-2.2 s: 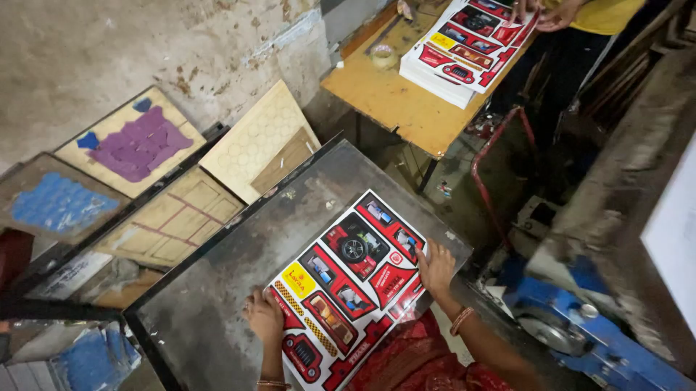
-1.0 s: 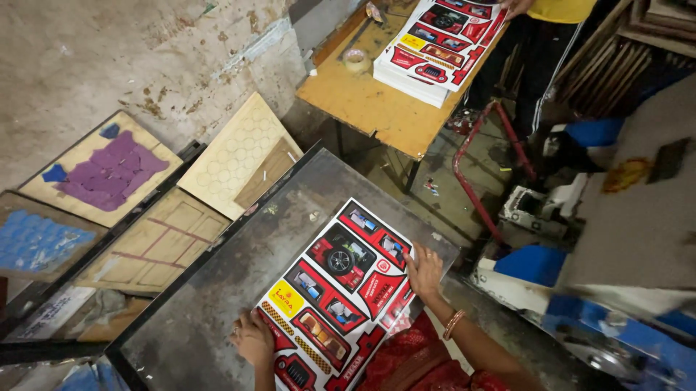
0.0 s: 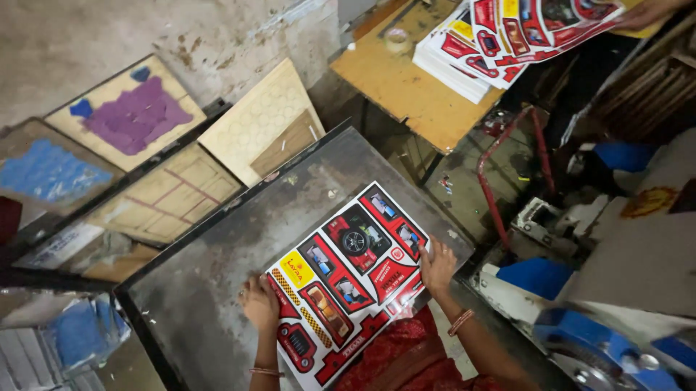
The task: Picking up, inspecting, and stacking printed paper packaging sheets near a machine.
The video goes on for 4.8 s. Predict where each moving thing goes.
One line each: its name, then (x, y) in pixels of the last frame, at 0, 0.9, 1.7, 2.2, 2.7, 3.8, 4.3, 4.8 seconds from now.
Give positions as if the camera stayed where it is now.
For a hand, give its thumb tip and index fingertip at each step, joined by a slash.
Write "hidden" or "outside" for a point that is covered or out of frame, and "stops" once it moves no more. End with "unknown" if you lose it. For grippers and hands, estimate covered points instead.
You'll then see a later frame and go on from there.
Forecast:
red car sticker sheet: (549, 20) (549, 20) hidden hidden outside (333, 283) (347, 290) (390, 261)
right hand: (420, 247)/(431, 235) (421, 246)/(432, 234) (417, 247)/(430, 236) (548, 280)/(543, 278) outside (428, 291)/(432, 243) (437, 290)/(441, 258) outside

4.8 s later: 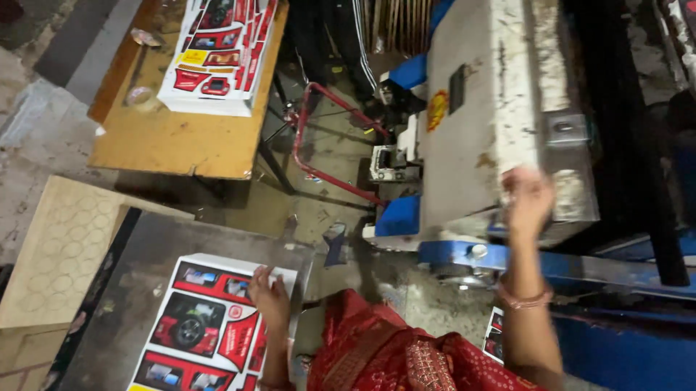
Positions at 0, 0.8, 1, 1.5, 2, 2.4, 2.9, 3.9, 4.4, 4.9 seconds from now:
red car sticker sheet: hidden (277, 249) (210, 334) outside outside (208, 355) (208, 355) hidden hidden hidden
red car sticker sheet: (221, 46) (221, 46) (221, 46) hidden hidden hidden (455, 110) outside outside (209, 371)
left hand: (278, 279)/(270, 268) (244, 313)/(239, 313) outside outside outside (197, 352)/(181, 348) (326, 265)/(321, 254) outside outside (255, 301)/(243, 296)
right hand: (514, 175)/(505, 177) (316, 288)/(305, 271) (286, 300)/(277, 290) (274, 333)/(247, 285) (284, 313)/(268, 289) (473, 207)/(471, 208) (407, 170)/(424, 155) (271, 345)/(243, 304) (284, 321)/(270, 290) (442, 226)/(437, 230)

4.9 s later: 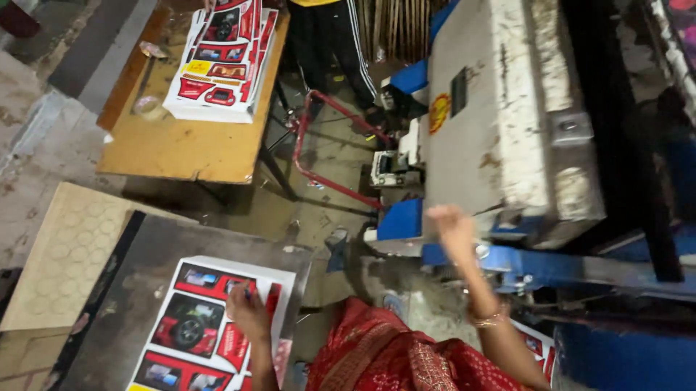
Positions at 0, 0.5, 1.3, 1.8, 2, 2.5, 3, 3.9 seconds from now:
red car sticker sheet: hidden (428, 118) outside outside outside (196, 348) (196, 348) hidden
red car sticker sheet: (226, 54) (226, 54) (226, 54) hidden hidden hidden (402, 146) outside
left hand: (255, 290)/(243, 284) (339, 256)/(336, 247) outside outside outside (269, 280)/(260, 270) (336, 253)/(336, 246) outside
right hand: (435, 214)/(430, 217) (393, 172)/(414, 155) (252, 361)/(234, 341) (277, 319)/(264, 284) (290, 310)/(280, 281) (548, 164)/(531, 176) (365, 211)/(378, 188) (271, 335)/(248, 290)

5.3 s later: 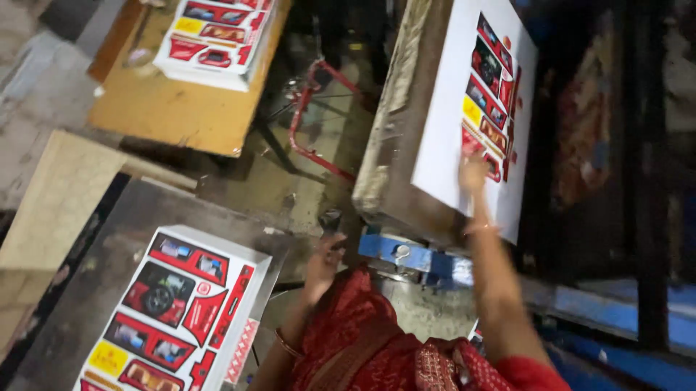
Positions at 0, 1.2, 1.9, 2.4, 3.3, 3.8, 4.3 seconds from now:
red car sticker sheet: (489, 98) (184, 329) (153, 351) (153, 351) hidden hidden hidden
red car sticker sheet: (215, 27) hidden hidden (502, 105) (167, 355) (166, 350) (155, 334)
left hand: (339, 249)/(339, 236) (124, 368)/(126, 367) (161, 318)/(149, 310) (297, 254)/(299, 245) outside (85, 390)/(93, 385) (134, 328)/(119, 324)
right hand: (468, 150)/(478, 149) (264, 298)/(237, 260) (350, 267)/(353, 268) (510, 135)/(513, 133) (203, 334)/(193, 314) (247, 296)/(232, 260) (306, 276)/(303, 266)

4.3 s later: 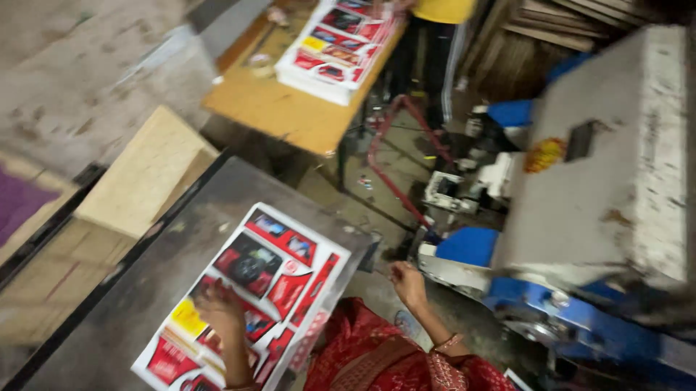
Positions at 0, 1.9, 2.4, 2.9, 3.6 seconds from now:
red car sticker sheet: hidden (232, 318) (296, 271) stops
red car sticker sheet: (343, 38) hidden hidden hidden (362, 210)
left hand: (228, 288)/(217, 281) (148, 352)/(145, 337) unknown
right hand: (394, 276)/(391, 266) (322, 289)/(315, 259) (361, 292)/(366, 269) (691, 234)/(689, 226) (365, 273)/(363, 247)

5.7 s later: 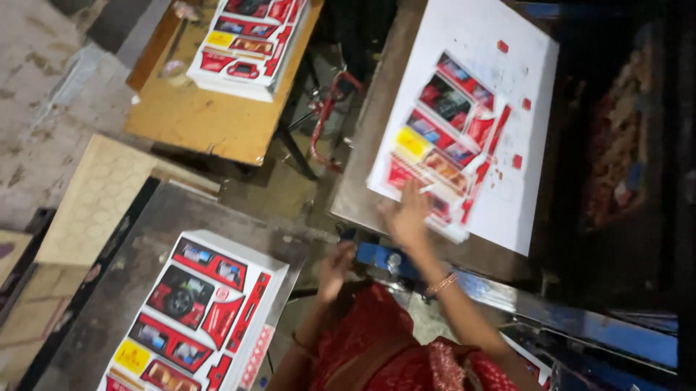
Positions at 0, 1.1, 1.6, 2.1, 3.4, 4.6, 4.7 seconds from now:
red car sticker sheet: (444, 143) (179, 349) (173, 342) (179, 337) stops
left hand: (350, 250)/(352, 242) outside/(101, 390) unknown
right hand: (384, 208)/(408, 186) (262, 312)/(246, 283) (263, 296)/(261, 272) (225, 313)/(244, 273) (226, 282)/(241, 262) stops

